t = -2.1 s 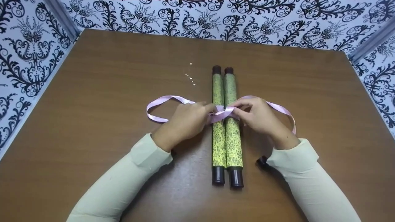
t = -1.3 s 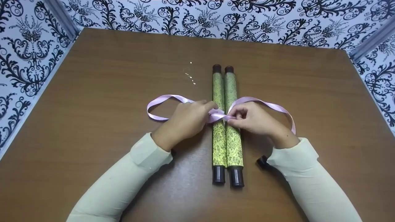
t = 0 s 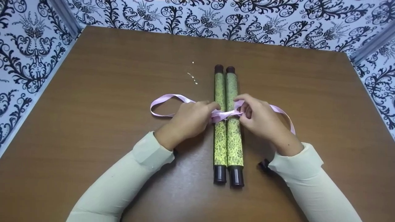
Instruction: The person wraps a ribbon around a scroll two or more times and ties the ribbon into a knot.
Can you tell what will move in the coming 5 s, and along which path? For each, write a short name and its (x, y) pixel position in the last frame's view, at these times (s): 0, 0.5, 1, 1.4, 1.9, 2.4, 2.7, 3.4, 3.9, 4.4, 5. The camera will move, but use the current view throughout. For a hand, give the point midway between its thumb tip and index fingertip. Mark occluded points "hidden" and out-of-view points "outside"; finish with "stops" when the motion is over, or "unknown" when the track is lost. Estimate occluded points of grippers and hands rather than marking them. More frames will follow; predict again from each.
left hand: (218, 117) (215, 114) (212, 115) (209, 119) (205, 122) (194, 116) (188, 112) (178, 108) (160, 97) (144, 85) (197, 96)
right hand: (239, 111) (244, 113) (249, 105) (252, 99) (269, 106) (289, 104) (297, 102) (301, 107) (300, 109) (299, 109) (266, 106)

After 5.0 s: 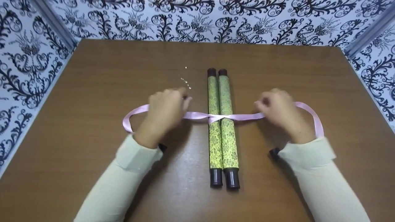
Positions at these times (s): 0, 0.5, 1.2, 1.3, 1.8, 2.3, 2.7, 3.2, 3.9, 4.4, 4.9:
left hand: (189, 101) (215, 107) (220, 109) (220, 109) (215, 113) (217, 113) (215, 115) (207, 116) (205, 120) (217, 114) (225, 116)
right hand: (260, 106) (228, 110) (225, 112) (225, 112) (232, 118) (236, 120) (237, 121) (234, 118) (243, 116) (234, 112) (225, 118)

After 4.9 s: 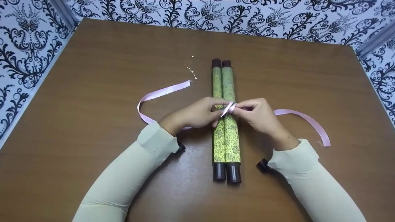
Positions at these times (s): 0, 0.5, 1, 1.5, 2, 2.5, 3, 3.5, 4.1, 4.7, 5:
left hand: (232, 110) (232, 110) (233, 110) (233, 113) (231, 115) (228, 115) (219, 113) (215, 111) (224, 111) (220, 109) (221, 108)
right hand: (232, 112) (229, 113) (233, 114) (232, 116) (231, 119) (231, 119) (235, 112) (240, 110) (241, 106) stops

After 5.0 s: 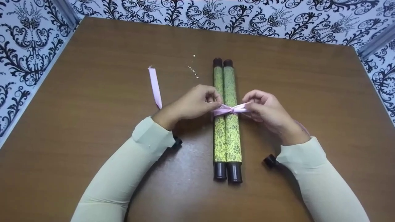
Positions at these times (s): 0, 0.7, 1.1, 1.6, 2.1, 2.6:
left hand: (222, 107) (213, 106) (211, 104) (207, 104) (203, 103) unknown
right hand: (244, 106) (251, 100) (258, 96) (254, 101) (262, 104) unknown

